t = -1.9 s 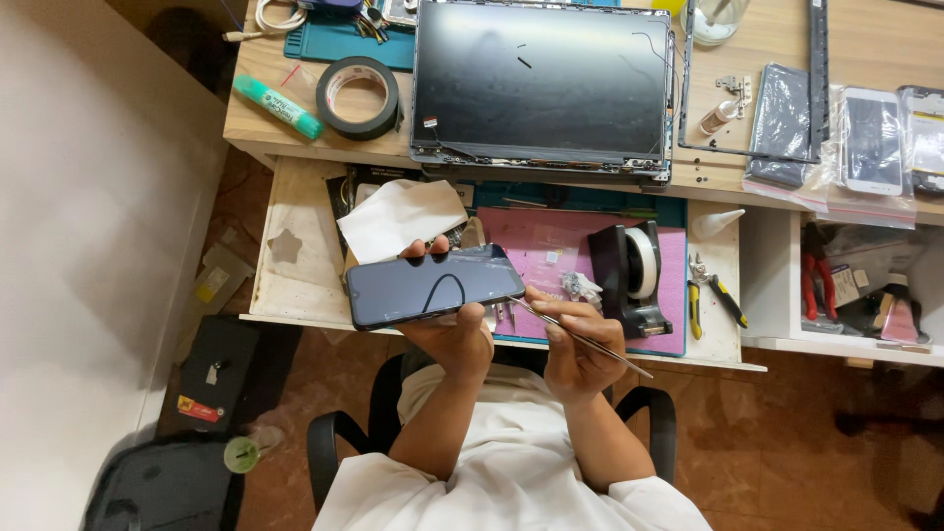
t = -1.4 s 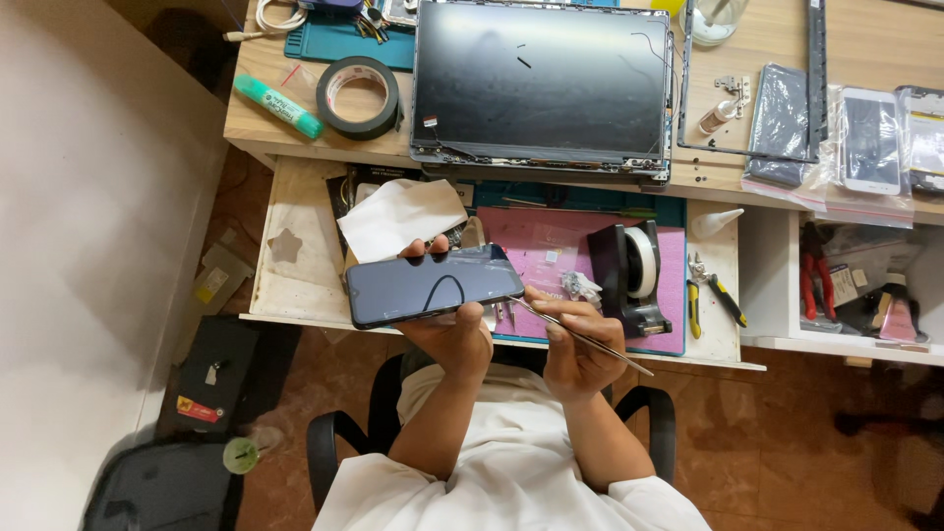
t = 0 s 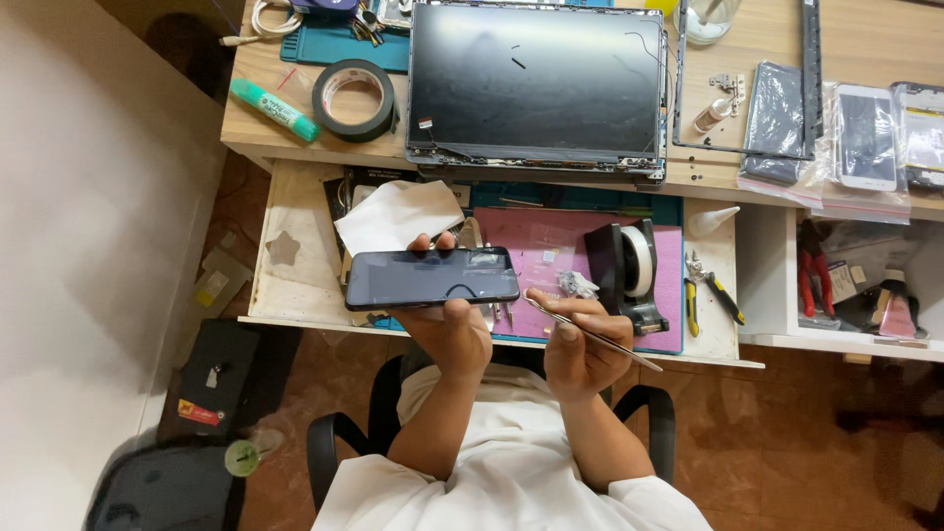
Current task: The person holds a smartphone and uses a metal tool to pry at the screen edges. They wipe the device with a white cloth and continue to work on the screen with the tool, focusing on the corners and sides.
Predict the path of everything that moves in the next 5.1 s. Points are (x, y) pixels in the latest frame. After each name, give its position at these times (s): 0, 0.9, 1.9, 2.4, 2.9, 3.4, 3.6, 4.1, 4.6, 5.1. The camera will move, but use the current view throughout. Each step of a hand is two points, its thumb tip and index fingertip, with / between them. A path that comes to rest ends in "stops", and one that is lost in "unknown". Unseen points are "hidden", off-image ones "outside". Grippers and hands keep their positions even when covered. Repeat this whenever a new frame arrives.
black smartphone: (432, 277) (438, 281) (442, 283) (461, 273) (463, 260) (470, 259) (466, 262) (347, 298) (311, 308) (281, 318)
metal tweezers: (592, 333) (593, 341) (595, 344) (606, 343) (582, 259) (547, 262) (543, 260) hidden hidden hidden
left hand: (468, 300)/(365, 265) (466, 315)/(381, 255) (459, 319)/(405, 253) (429, 302)/(442, 231) (425, 273)/(468, 223) (430, 259)/(480, 227) (428, 262)/(476, 233) (299, 311)/(350, 262) (266, 330)/(315, 270) (235, 348)/(263, 289)
right hand: (570, 328)/(578, 324) (573, 336)/(583, 331) (576, 337)/(585, 335) (590, 338)/(597, 334) (566, 279)/(573, 270) (540, 287)/(551, 261) (538, 287)/(552, 267) (498, 258)/(492, 247) (464, 222)/(464, 208) (452, 226)/(450, 190)

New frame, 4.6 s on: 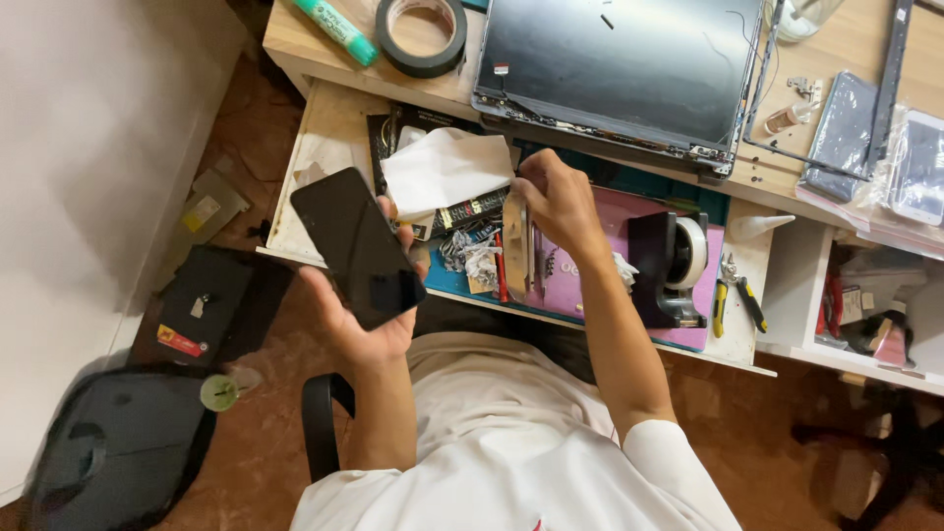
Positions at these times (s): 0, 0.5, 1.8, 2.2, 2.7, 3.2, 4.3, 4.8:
black smartphone: (357, 248) (321, 254) (412, 222) (410, 225) (407, 225) (407, 229) (414, 232) (428, 220)
white cloth: (447, 170) (442, 171) (470, 213) (472, 215) (473, 214) (471, 217) (463, 217) (473, 222)
left hand: (308, 264)/(366, 208) (270, 278)/(305, 218) (377, 226)/(412, 186) (376, 229)/(410, 190) (372, 229)/(406, 191) (372, 231)/(402, 193) (380, 235)/(411, 197) (422, 223)/(433, 185)
right hand: (516, 184)/(518, 168) (503, 185)/(510, 146) (520, 202)/(518, 164) (523, 190)/(524, 160) (528, 228)/(520, 212) (513, 231)/(512, 221) (511, 199)/(522, 168) (504, 198)/(520, 157)

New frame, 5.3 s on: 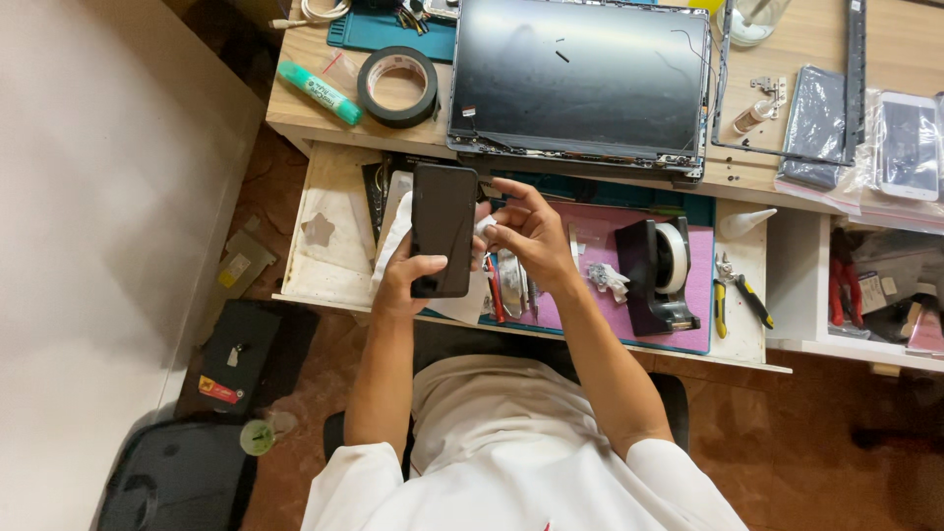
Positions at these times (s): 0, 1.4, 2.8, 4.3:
black smartphone: (443, 230) (445, 236) (534, 275) (505, 223)
left hand: (451, 258)/(462, 212) (455, 255)/(459, 221) (478, 257)/(526, 221) (535, 244)/(534, 242)
right hand: (487, 231)/(497, 179) (514, 211)/(523, 184) (604, 276)/(607, 270) (540, 239)/(535, 227)

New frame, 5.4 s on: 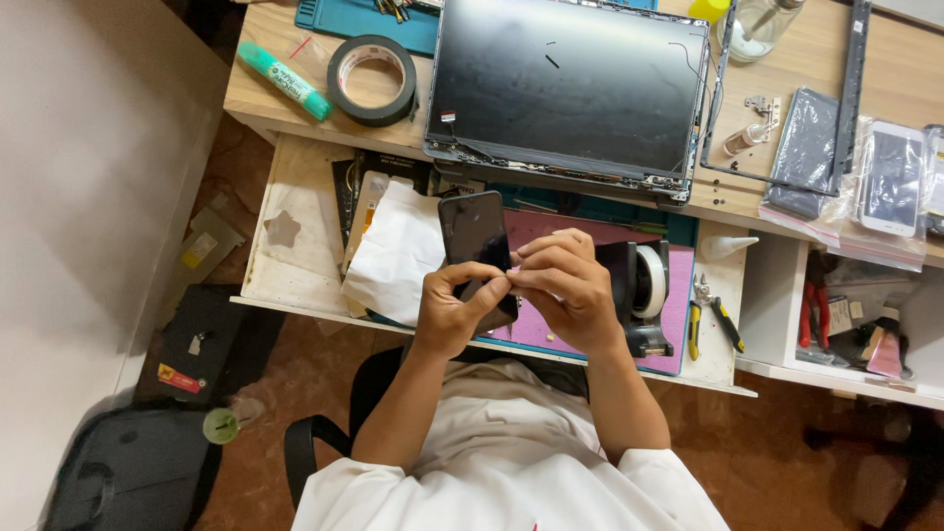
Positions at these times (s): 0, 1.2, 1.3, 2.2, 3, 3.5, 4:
black smartphone: (478, 254) (467, 249) (467, 245) (464, 232) (459, 241) (476, 260) (468, 268)
left hand: (509, 281)/(509, 284) (409, 233)/(445, 193) (406, 229)/(445, 192) (410, 210)/(447, 192) (411, 241)/(421, 204) (486, 284)/(443, 221) (495, 312)/(450, 241)
right hand: (505, 286)/(506, 281) (535, 269)/(538, 268) (534, 269)/(537, 265) (526, 276)/(528, 280) (535, 281)/(540, 280) (551, 278)/(556, 275) (559, 287)/(564, 279)

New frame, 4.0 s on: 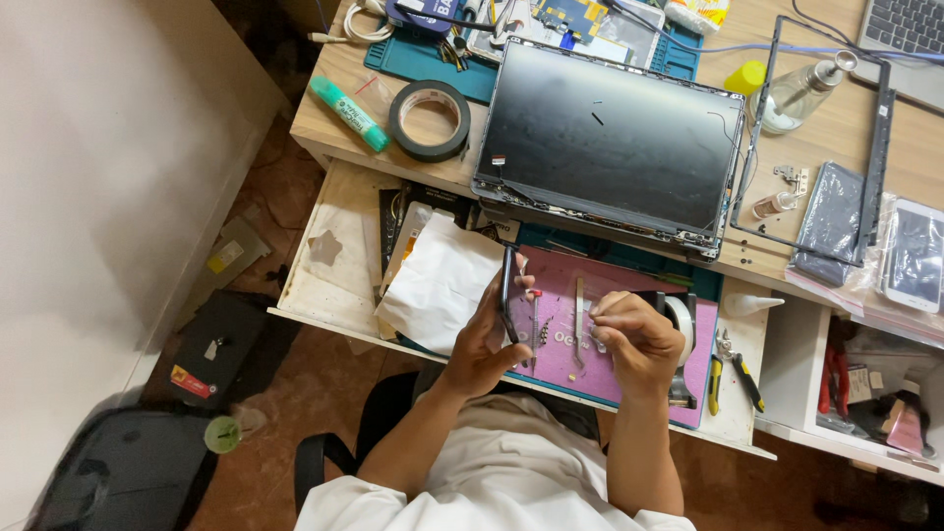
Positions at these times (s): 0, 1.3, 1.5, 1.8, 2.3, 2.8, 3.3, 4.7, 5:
black smartphone: (512, 302) (470, 354) (468, 341) (476, 326) (487, 312) (538, 322) (552, 313) stops
left hand: (533, 347)/(498, 275) (427, 371)/(515, 332) (424, 347)/(512, 305) (425, 340)/(518, 288) (438, 322)/(511, 270) (553, 350)/(515, 271) (583, 354)/(528, 280) (572, 365)/(534, 326) (568, 347)/(532, 327)
right hand: (595, 329)/(599, 321) (574, 361)/(572, 351) (584, 352)/(579, 344) (587, 344)/(583, 340) (589, 341)/(584, 345) (622, 335)/(616, 337) (629, 356)/(623, 355) (561, 348)/(572, 336) (559, 354)/(571, 335)

